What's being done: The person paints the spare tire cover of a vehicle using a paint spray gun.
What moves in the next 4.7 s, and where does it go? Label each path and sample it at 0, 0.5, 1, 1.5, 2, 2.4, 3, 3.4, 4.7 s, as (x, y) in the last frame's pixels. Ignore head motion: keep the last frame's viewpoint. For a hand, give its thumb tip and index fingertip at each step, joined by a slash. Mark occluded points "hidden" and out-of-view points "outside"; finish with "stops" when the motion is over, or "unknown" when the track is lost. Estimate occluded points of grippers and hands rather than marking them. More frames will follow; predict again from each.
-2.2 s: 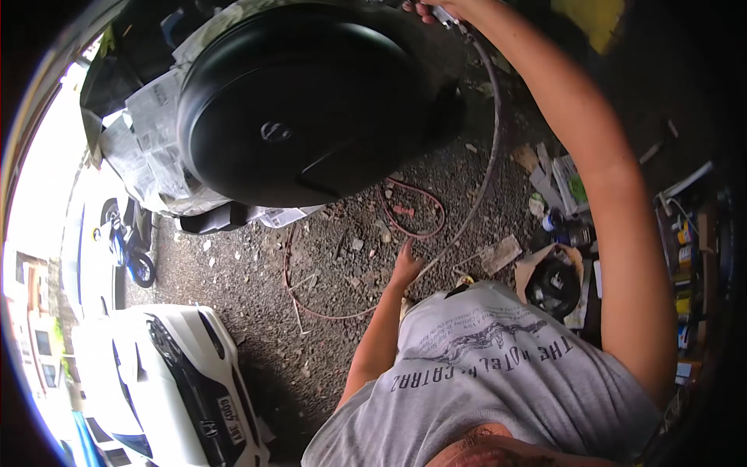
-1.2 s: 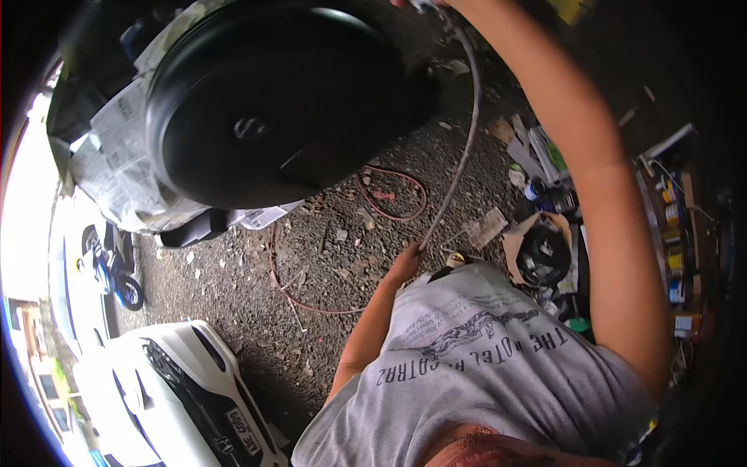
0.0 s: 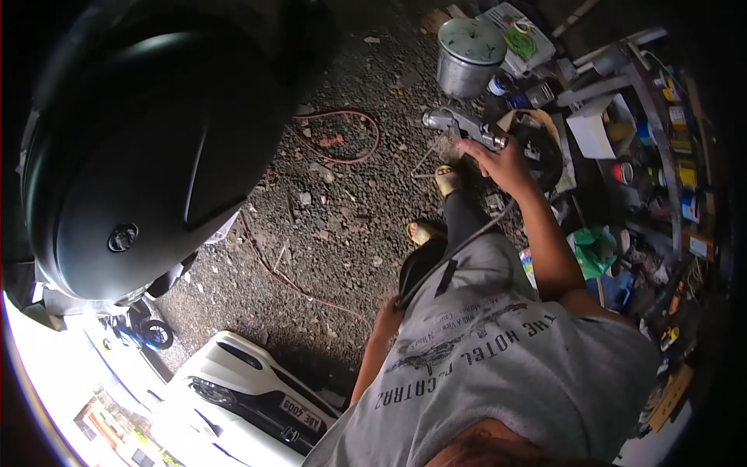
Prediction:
silver paint spray gun with cup: (463, 103) (382, 54) (351, 106) (304, 169) (318, 154) (374, 110) (307, 203) (337, 172) (329, 196)
long reddish air hose: (449, 255) (390, 162) (357, 172) (373, 187) (379, 183) (391, 183) (373, 226) (383, 220) (362, 227)
left hand: (404, 306)/(399, 294) (387, 201)/(377, 197) (375, 196)/(357, 191) (367, 216)/(352, 213) (368, 207)/(352, 202) (373, 193)/(360, 187) (366, 183)/(362, 181) stops
right hand: (463, 144)/(464, 142) (381, 83)/(381, 65) (344, 121)/(346, 110) (317, 163)/(312, 158) (332, 158)/(330, 151) (369, 127)/(376, 115) (326, 212)/(326, 201) (341, 182)/(349, 167) (313, 201)/(319, 186)

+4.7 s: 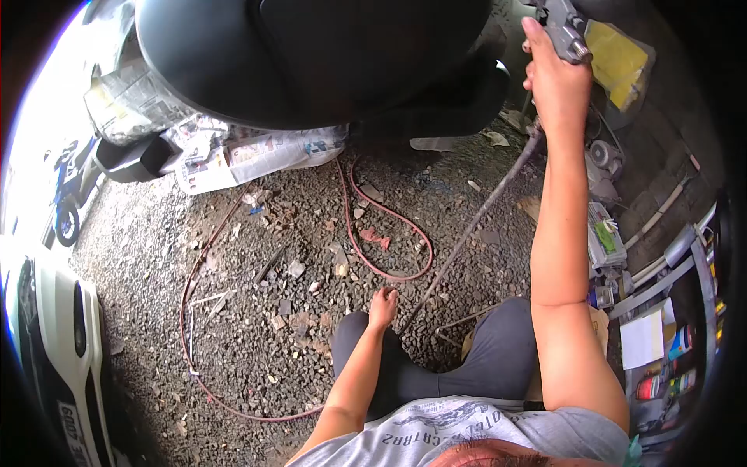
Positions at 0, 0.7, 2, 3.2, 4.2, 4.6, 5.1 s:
silver paint spray gun with cup: (563, 23) (354, 154) (327, 192) (248, 237) (190, 136) outside (152, 123)
long reddish air hose: (455, 251) (437, 315) (370, 281) (330, 272) (299, 291) (273, 240) (299, 298)
left hand: (395, 291)/(391, 289) (405, 252)/(359, 219) (315, 203)/(312, 199) (245, 232)/(244, 226) (192, 155)/(193, 168) (133, 44)/(128, 56) (151, 130)/(144, 147)
right hand: (522, 22)/(525, 40) (364, 204)/(366, 174) (468, 270)/(468, 254) (455, 268)/(452, 251) (455, 263)/(450, 245) (457, 263)/(452, 244) (451, 263)/(440, 244)

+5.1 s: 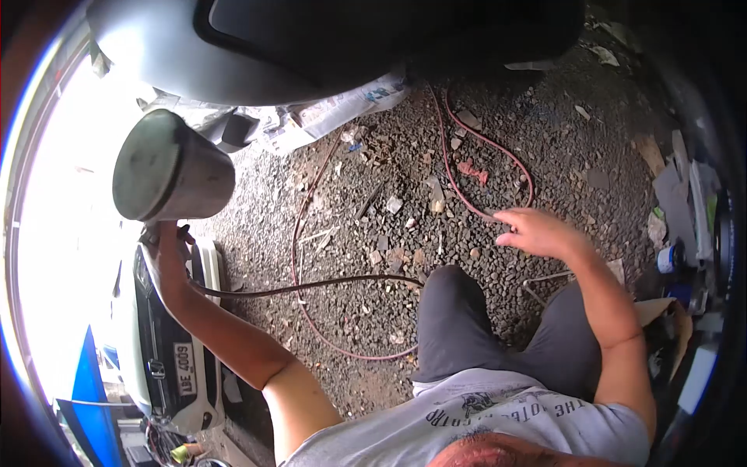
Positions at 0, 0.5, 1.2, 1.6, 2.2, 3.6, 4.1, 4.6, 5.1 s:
silver paint spray gun with cup: (169, 193) (62, 101) hidden hidden hidden hidden hidden hidden hidden
long reddish air hose: (321, 283) (98, 256) hidden hidden hidden hidden hidden hidden hidden
left hand: (169, 202)/(174, 206) (56, 116)/(83, 120) unknown
right hand: (502, 241)/(499, 213) (619, 324)/(613, 285) unknown

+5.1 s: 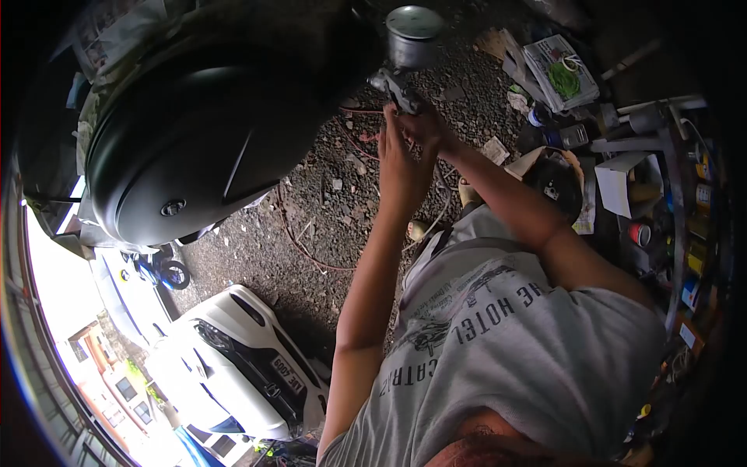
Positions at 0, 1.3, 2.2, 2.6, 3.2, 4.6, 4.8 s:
silver paint spray gun with cup: (404, 68) (378, 83) (348, 117) (334, 128) (345, 96) (394, 97) (378, 108)
long reddish air hose: (438, 219) (389, 171) (405, 171) (406, 172) (396, 157) (402, 180) (404, 186)
left hand: (430, 140)/(385, 113) (440, 255)/(420, 237) (424, 255)/(416, 243) (420, 254)/(411, 243) (411, 250)/(402, 233) stops
right hand: (388, 117)/(390, 95) (371, 104)/(377, 97) (340, 141)/(347, 135) (335, 154)/(340, 150) (344, 124)/(351, 113) (393, 113)/(402, 109) (380, 130)/(387, 125)

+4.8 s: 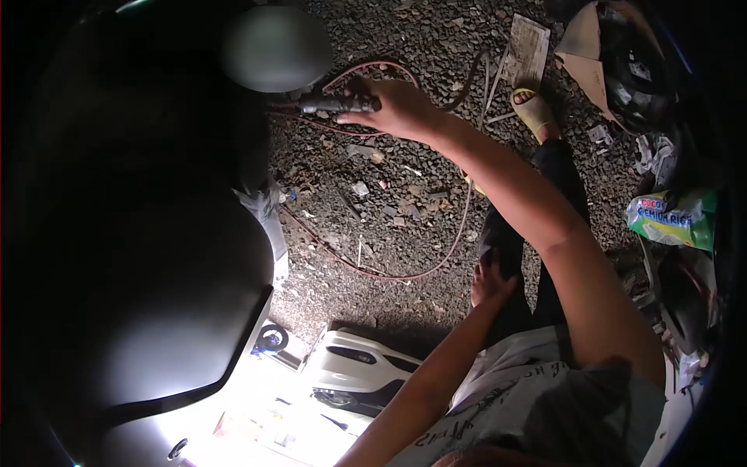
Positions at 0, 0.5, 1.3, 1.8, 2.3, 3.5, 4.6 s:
silver paint spray gun with cup: (303, 84) (318, 107) (308, 184) (340, 0) outside hidden hidden
long reddish air hose: (467, 208) (464, 209) (446, 225) (473, 157) (488, 13) hidden hidden
left hand: (517, 278)/(494, 248) (516, 281)/(494, 252) (515, 273)/(493, 244) (506, 236)/(474, 209) (537, 212)/(505, 186) (661, 112)/(612, 71) (612, 138)/(602, 129)
right hand: (342, 121)/(350, 99) (344, 142)/(347, 123) (352, 195)/(348, 176) (348, 26)/(358, 31) outside unknown

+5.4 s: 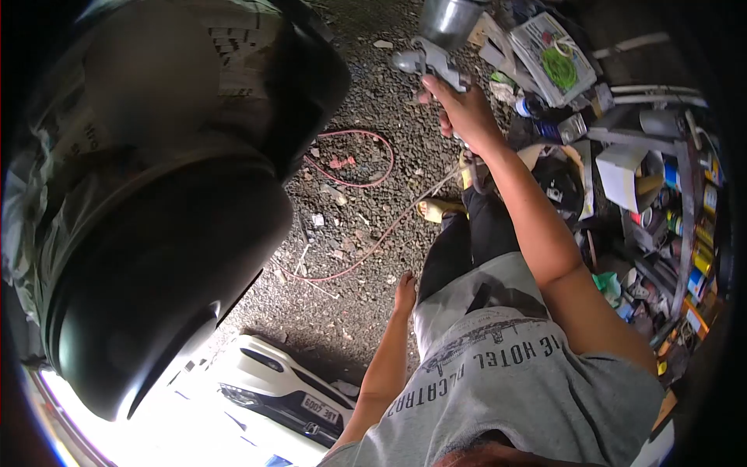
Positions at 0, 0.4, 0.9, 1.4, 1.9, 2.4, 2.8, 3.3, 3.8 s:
silver paint spray gun with cup: (435, 49) (424, 81) (418, 62) (388, 34) (347, 2) outside outside outside hidden
long reddish air hose: (409, 210) (416, 214) (423, 201) (441, 103) (423, 63) (420, 54) outside (396, 47) outside
left hand: (413, 278)/(411, 271) (410, 283)/(410, 277) (408, 280)/(407, 276) (520, 161)/(508, 146) (513, 120)/(495, 118) (512, 123)/(500, 123) (505, 105)/(494, 107) (501, 102)/(491, 97) (499, 94)/(488, 89)
right hand: (424, 81)/(424, 88) (407, 103)/(411, 115) (411, 89)/(414, 100) (405, 54)/(401, 50) (358, 17)/(362, 18) outside/(347, 1) outside outside outside

